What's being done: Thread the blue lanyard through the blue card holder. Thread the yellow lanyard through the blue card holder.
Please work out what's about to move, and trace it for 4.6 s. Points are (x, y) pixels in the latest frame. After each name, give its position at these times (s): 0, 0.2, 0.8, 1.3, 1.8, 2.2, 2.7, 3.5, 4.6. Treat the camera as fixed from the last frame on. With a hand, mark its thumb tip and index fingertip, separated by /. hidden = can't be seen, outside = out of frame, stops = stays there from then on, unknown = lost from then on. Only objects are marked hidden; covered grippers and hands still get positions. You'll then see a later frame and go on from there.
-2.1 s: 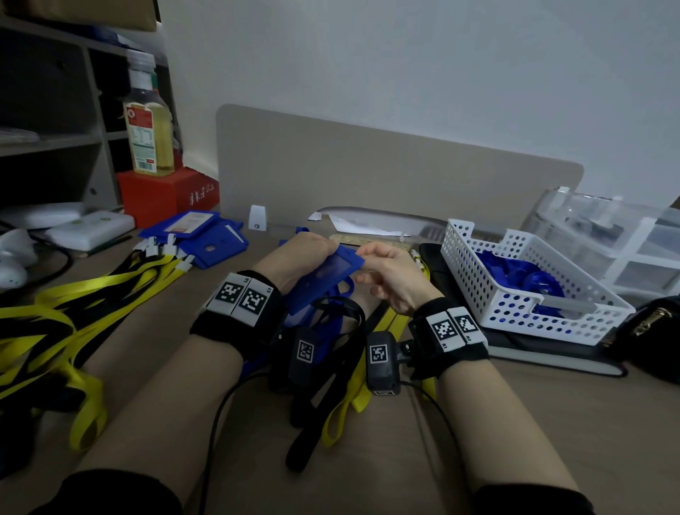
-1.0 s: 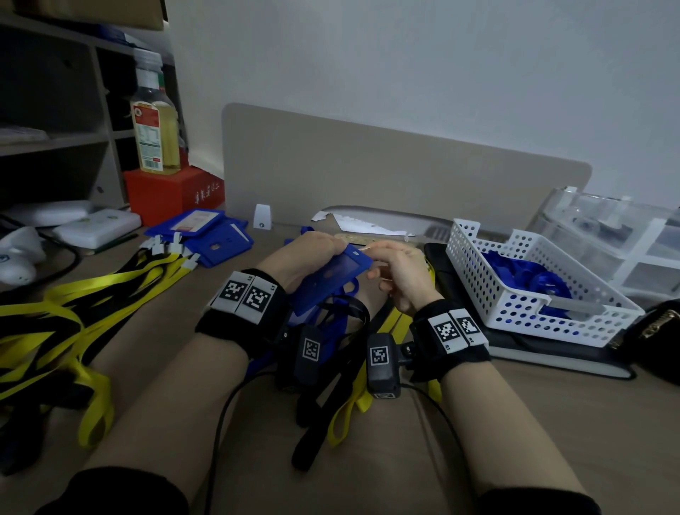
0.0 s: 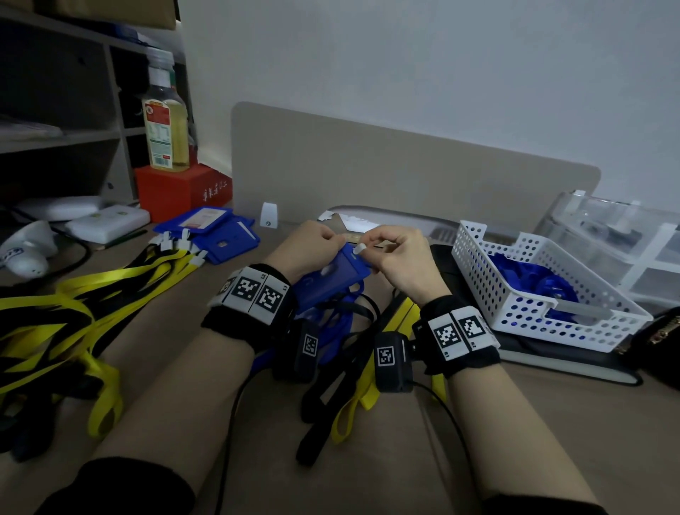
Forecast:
blue card holder: (333, 277) (331, 276) (335, 274) (331, 274) (323, 279) (356, 210) (373, 207) (270, 214) (206, 246)
black lanyard: (359, 308) (358, 308) (359, 307) (357, 308) (348, 304) (349, 284) (344, 291) (209, 242) (123, 299)
left hand: (344, 234)/(335, 255) (341, 234)/(329, 255) (334, 224)/(329, 245) (348, 225)/(347, 244) (340, 244)/(358, 228) (326, 197)/(322, 207) (370, 236)/(362, 255) (173, 242)/(173, 265) (88, 275)/(77, 279)
right hand: (361, 249)/(361, 252) (359, 250)/(358, 253) (361, 240)/(347, 236) (352, 231)/(365, 261) (347, 252)/(354, 256) (387, 227)/(388, 232) (371, 228)/(375, 235) (293, 225)/(299, 226) (229, 247)/(233, 248)

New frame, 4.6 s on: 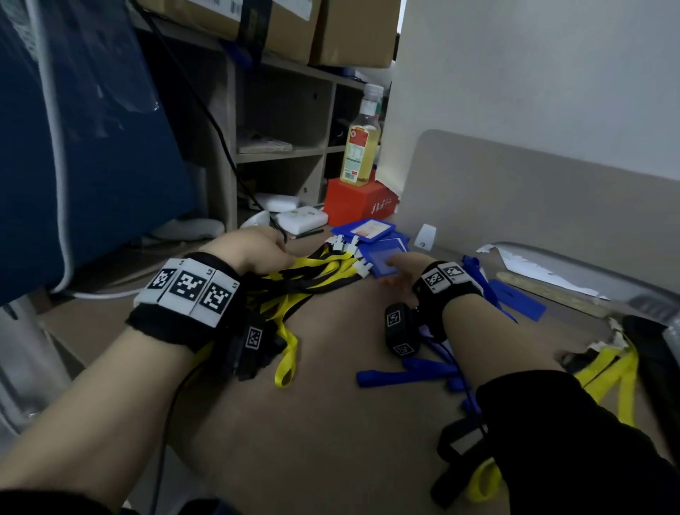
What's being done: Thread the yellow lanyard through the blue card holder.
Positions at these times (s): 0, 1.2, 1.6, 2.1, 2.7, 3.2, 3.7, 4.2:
blue card holder: (385, 256) (415, 259) stops
blue card holder: hidden (450, 342) (471, 307) (501, 257) (498, 244) (518, 251) (530, 257) (520, 242)
blue lanyard: (409, 374) (409, 374) (409, 374) (502, 346) stops
left hand: (294, 258)/(284, 258) (482, 345)/(449, 316) (470, 339)/(456, 312) (503, 252)/(489, 242) (495, 222)/(484, 219) (522, 235)/(499, 246) (535, 238)/(520, 249) (519, 224)/(502, 236)
right hand: (387, 259)/(389, 260) (527, 328)/(526, 333) (518, 327)/(516, 331) (549, 260)/(515, 264) (519, 275)/(512, 291) (535, 273)/(531, 293) (572, 268)/(520, 272) (551, 267)/(518, 275)

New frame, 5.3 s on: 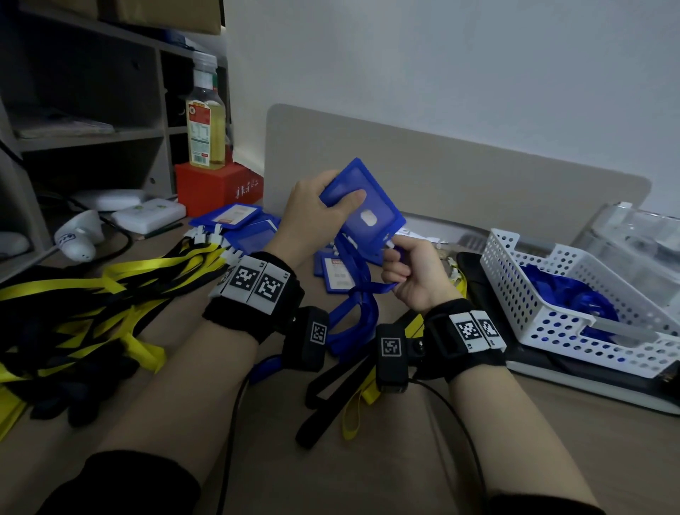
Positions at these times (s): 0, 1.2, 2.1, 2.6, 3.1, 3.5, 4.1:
blue card holder: (363, 210) (397, 262) (369, 198) (372, 215) (416, 225) (412, 231) (400, 231)
blue lanyard: (356, 297) (367, 311) (354, 258) (420, 273) (548, 279) (555, 286) (567, 296)
black lanyard: hidden hidden hidden (343, 389) (343, 389) (343, 389) (386, 324)
left hand: (360, 192)/(354, 197) (379, 237)/(381, 261) (348, 188)/(364, 200) (354, 203)/(363, 214) (399, 212)/(415, 226) (403, 221)/(409, 227) (397, 228)/(394, 227)
right hand: (388, 240)/(390, 244) (436, 225)/(429, 230) (332, 267)/(326, 267) (409, 228)/(401, 239) (552, 234)/(557, 245) (513, 234)/(522, 222) (436, 274)/(438, 268)

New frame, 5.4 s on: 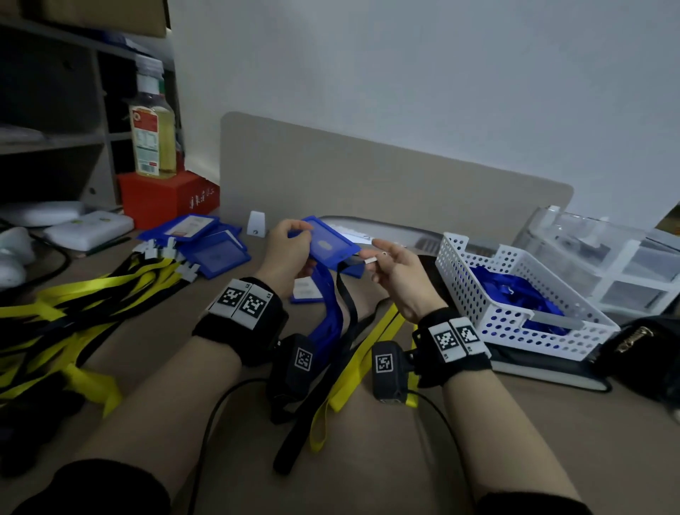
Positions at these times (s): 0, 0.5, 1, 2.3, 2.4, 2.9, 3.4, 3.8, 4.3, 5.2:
blue card holder: (329, 243) (318, 239) (315, 231) (316, 229) (317, 229) (312, 225) (315, 238) (314, 233) (307, 228) (333, 262)
black lanyard: (351, 313) (344, 317) (344, 317) (339, 319) (339, 319) (338, 319) (340, 318) stops
left hand: (306, 231)/(314, 227) (296, 221)/(306, 222) (294, 214)/(304, 212) (298, 215)/(305, 208) (296, 213)/(304, 206) (293, 213)/(300, 204) (291, 222)/(298, 214) (288, 221)/(292, 208) (283, 215)/(293, 205) (325, 228)/(319, 248)
right hand: (379, 255)/(374, 241) (356, 260)/(342, 247) (350, 262)/(349, 259) (345, 252)/(346, 251) (344, 253)/(345, 251) (342, 253)/(344, 255) (339, 256)/(340, 255) (341, 249)/(340, 244) stops

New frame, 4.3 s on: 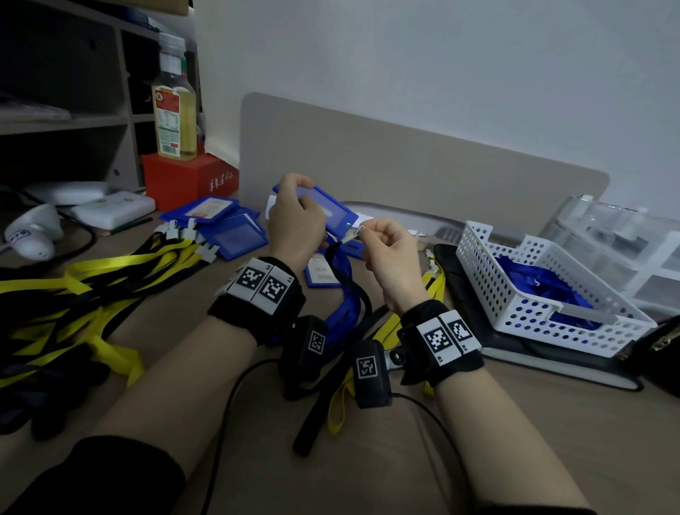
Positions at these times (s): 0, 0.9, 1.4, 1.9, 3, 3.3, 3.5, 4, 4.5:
blue card holder: (327, 210) (353, 246) (353, 258) (324, 205) (338, 205) (336, 205) (332, 201) (352, 218) (384, 210)
left hand: (303, 196)/(314, 186) (345, 211)/(339, 231) (352, 219)/(343, 238) (315, 196)/(326, 195) (322, 197)/(330, 181) (319, 196)/(328, 179) (316, 192)/(321, 173) (350, 203)/(325, 173) (383, 237)/(380, 262)
right hand: (362, 230)/(361, 228) (364, 229)/(362, 222) (370, 230)/(369, 226) (371, 233)/(375, 234) (361, 231)/(366, 239) (362, 232)/(353, 233) (358, 228)/(347, 231) (366, 225)/(364, 228) (387, 219)/(384, 228)

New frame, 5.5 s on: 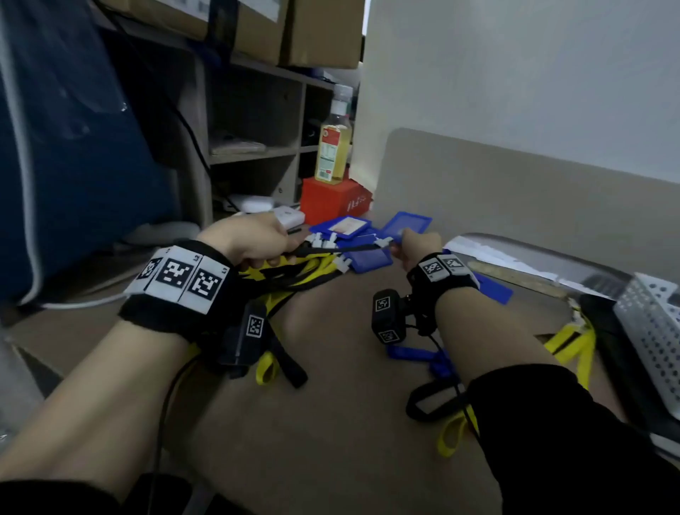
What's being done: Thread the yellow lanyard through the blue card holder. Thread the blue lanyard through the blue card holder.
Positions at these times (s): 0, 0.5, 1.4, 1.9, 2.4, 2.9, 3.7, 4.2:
blue card holder: (406, 227) (364, 248) stops
black lanyard: (319, 251) (277, 281) hidden hidden hidden hidden hidden hidden
blue card holder with paper insert: (448, 297) (448, 297) (448, 297) (444, 300) (444, 277) (446, 249) (452, 270) (449, 264)
blue lanyard: hidden hidden (438, 355) (438, 355) (438, 355) (472, 312) (476, 345) (483, 344)
left hand: (304, 239)/(294, 263) (258, 253)/(242, 263) (394, 268)/(376, 280) (448, 276)/(429, 280) (440, 275)/(427, 268) (447, 235)/(448, 230) (458, 251)/(445, 247) (450, 251)/(451, 251)
right hand: (406, 233)/(405, 236) (365, 256)/(373, 254) (441, 263)/(446, 262) (441, 294)/(458, 292) (451, 278)/(447, 284) (487, 257)/(484, 263) (494, 262)/(469, 275) (486, 267)/(477, 281)

